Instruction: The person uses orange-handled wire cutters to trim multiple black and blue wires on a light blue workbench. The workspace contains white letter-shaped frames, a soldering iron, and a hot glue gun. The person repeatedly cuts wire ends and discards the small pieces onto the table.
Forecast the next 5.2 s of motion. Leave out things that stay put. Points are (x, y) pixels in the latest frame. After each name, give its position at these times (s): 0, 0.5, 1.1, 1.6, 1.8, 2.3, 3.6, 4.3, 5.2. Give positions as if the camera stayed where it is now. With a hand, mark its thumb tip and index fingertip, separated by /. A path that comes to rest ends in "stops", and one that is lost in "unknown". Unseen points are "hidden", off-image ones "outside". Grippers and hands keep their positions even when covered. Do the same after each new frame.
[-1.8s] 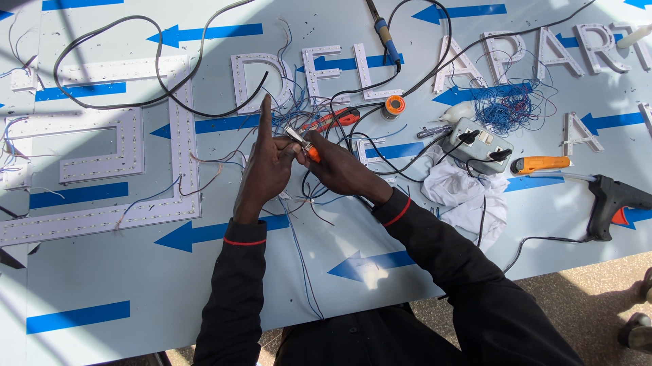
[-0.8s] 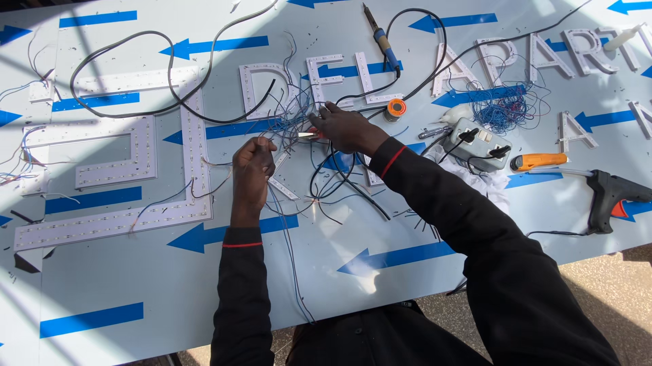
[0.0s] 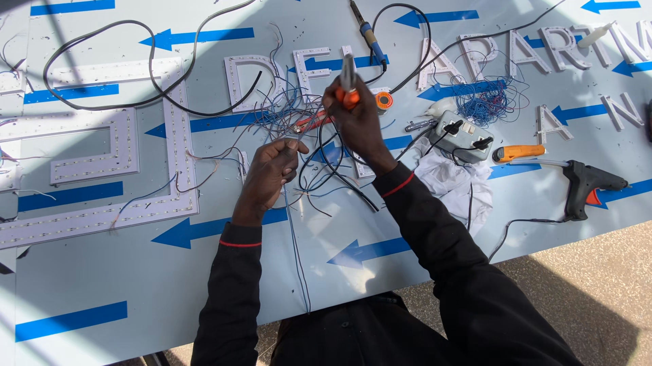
orange-handled wire cutters: (348, 91) (372, 91) (311, 138) (302, 140) (305, 137) (313, 157) (331, 88) (323, 102) (297, 172)
black cable with exposed blue and brown wires: (296, 249) (298, 242) (301, 236) (298, 238) (297, 238) (258, 242) (286, 256) (292, 253) (282, 263)
left hand: (294, 149)/(307, 157) (279, 149)/(288, 145) (290, 132)/(283, 100) (288, 138)/(283, 105) (291, 132)/(285, 115) (191, 135)/(201, 132) (279, 159)/(291, 155) (287, 178)/(299, 173) (282, 177)/(258, 139)
right hand: (328, 103)/(330, 96) (364, 88)/(373, 78) (309, 157)/(302, 141) (296, 157)/(290, 144) (293, 150)/(290, 138) (305, 164)/(301, 155) (307, 109)/(308, 95) (315, 103)/(310, 101) (304, 190)/(291, 175)

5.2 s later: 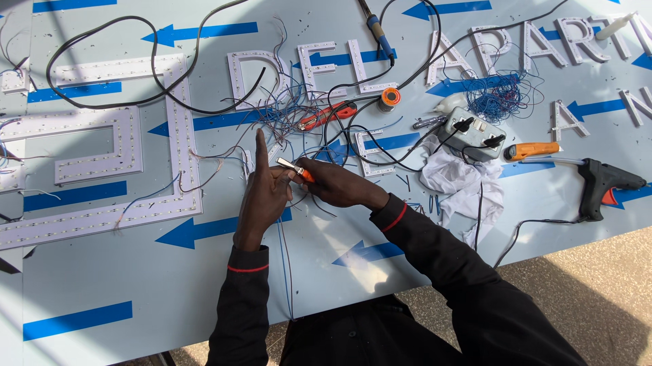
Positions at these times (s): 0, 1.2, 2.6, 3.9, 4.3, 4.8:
orange-handled wire cutters: (303, 173) (285, 140) (323, 94) (308, 158) (304, 161) (294, 135)
black cable with exposed blue and brown wires: (286, 266) (271, 268) (278, 264) (284, 261) (283, 262) (290, 295)
left hand: (287, 178)/(263, 140) (213, 120)/(226, 133) (284, 144)/(296, 150) (291, 160)/(268, 120) (286, 164)/(262, 136) (321, 174)/(332, 181)
right hand: (310, 191)/(296, 176) (276, 155)/(276, 142) (298, 114)/(305, 97) (320, 186)/(298, 157) (307, 182)/(294, 159) (290, 165)/(286, 147)

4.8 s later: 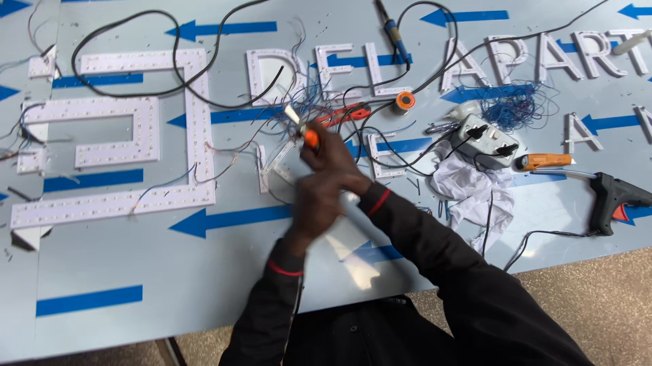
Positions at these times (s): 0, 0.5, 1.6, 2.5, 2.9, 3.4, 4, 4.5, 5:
orange-handled wire cutters: (308, 133) (314, 127) (322, 162) (347, 237) stops
black cable with exposed blue and brown wires: (298, 290) (286, 252) (302, 260) (276, 324) outside (232, 326) (204, 346) (213, 351) (195, 336)
left hand: (333, 172)/(343, 179) (263, 146)/(278, 156) (290, 184)/(299, 174) (235, 321)/(233, 302) outside (236, 340)/(236, 338) (247, 362)/(222, 335) (214, 357)/(217, 348) (230, 346)/(239, 343)
right hand: (302, 163)/(299, 145) (332, 145)/(307, 117) (299, 183)/(304, 164) (306, 357)/(298, 351) outside (217, 353)/(207, 352) outside (268, 365)/(277, 360) outside

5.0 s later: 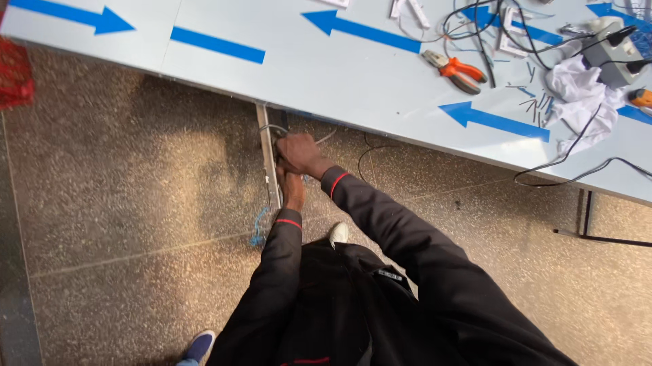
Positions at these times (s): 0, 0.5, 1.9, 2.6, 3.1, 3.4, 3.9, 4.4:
orange-handled wire cutters: (454, 70) (454, 70) (454, 70) (454, 70) (457, 66) (517, 23) (537, 1) (545, 3)
black cable with exposed blue and brown wires: (277, 130) (279, 134) (275, 140) (300, 107) (295, 127) stops
left hand: (300, 154)/(307, 156) (295, 160)/(299, 151) (250, 129)/(243, 132) (313, 95)/(310, 83) (408, 61)/(420, 30) (433, 40)/(438, 32) (462, 38)/(463, 34) (473, 0)/outside
right hand: (271, 165)/(280, 157) (270, 148)/(276, 147) (306, 100)/(299, 113) (366, 47)/(364, 31) (440, 77)/(452, 51) (516, 35)/(500, 28) (532, 10)/outside (535, 11)/outside

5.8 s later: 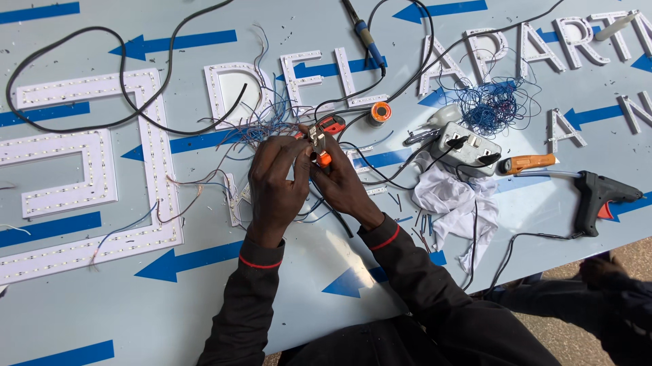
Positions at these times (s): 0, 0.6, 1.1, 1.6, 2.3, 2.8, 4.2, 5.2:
orange-handled wire cutters: (321, 153) (307, 170) (302, 176) (298, 178) (322, 167) (308, 179) (314, 195) (298, 180)
short brown wire piece: (309, 150) (291, 164) (278, 175) (286, 166) (188, 159) (287, 181) (290, 203) (273, 174)
left hand: (307, 153)/(313, 151) (294, 175)/(299, 173) (281, 181)/(277, 183) (259, 172)/(278, 171) (216, 167)/(230, 167) (279, 180)/(285, 182) (285, 218)/(279, 228) (270, 187)/(276, 177)
right hand: (310, 169)/(303, 134) (297, 171)/(295, 147) (291, 175)/(291, 167) (280, 201)/(283, 190) (314, 166)/(315, 164) (308, 202)/(296, 174) (307, 216)/(293, 202) (284, 209)/(281, 198)

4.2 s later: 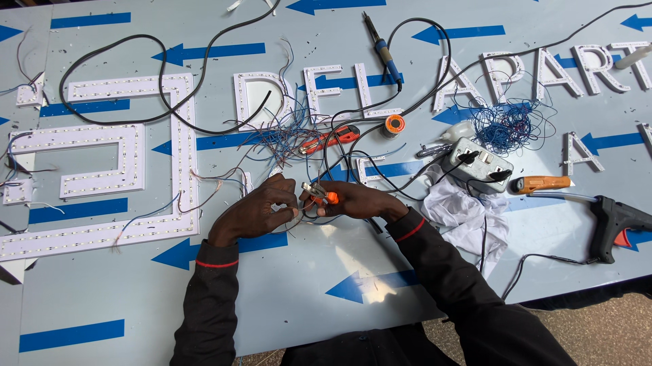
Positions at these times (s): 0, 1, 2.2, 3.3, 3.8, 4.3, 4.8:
orange-handled wire cutters: (324, 197) (310, 182) (377, 156) (373, 210) (361, 225) (401, 204) (364, 236)
short brown wire piece: (301, 203) (287, 173) (267, 221) (337, 270) stops
left hand: (295, 217)/(289, 226) (284, 184)/(290, 176) (242, 215)/(254, 221) (340, 221)/(338, 224) (300, 240)/(297, 241) (313, 181)/(307, 194) (255, 224)/(257, 226)
right hand: (316, 217)/(304, 203) (295, 210)/(293, 199) (369, 178)/(358, 153) (357, 224)/(357, 214) (350, 233)/(348, 222) (387, 204)/(385, 201) (352, 248)/(361, 242)

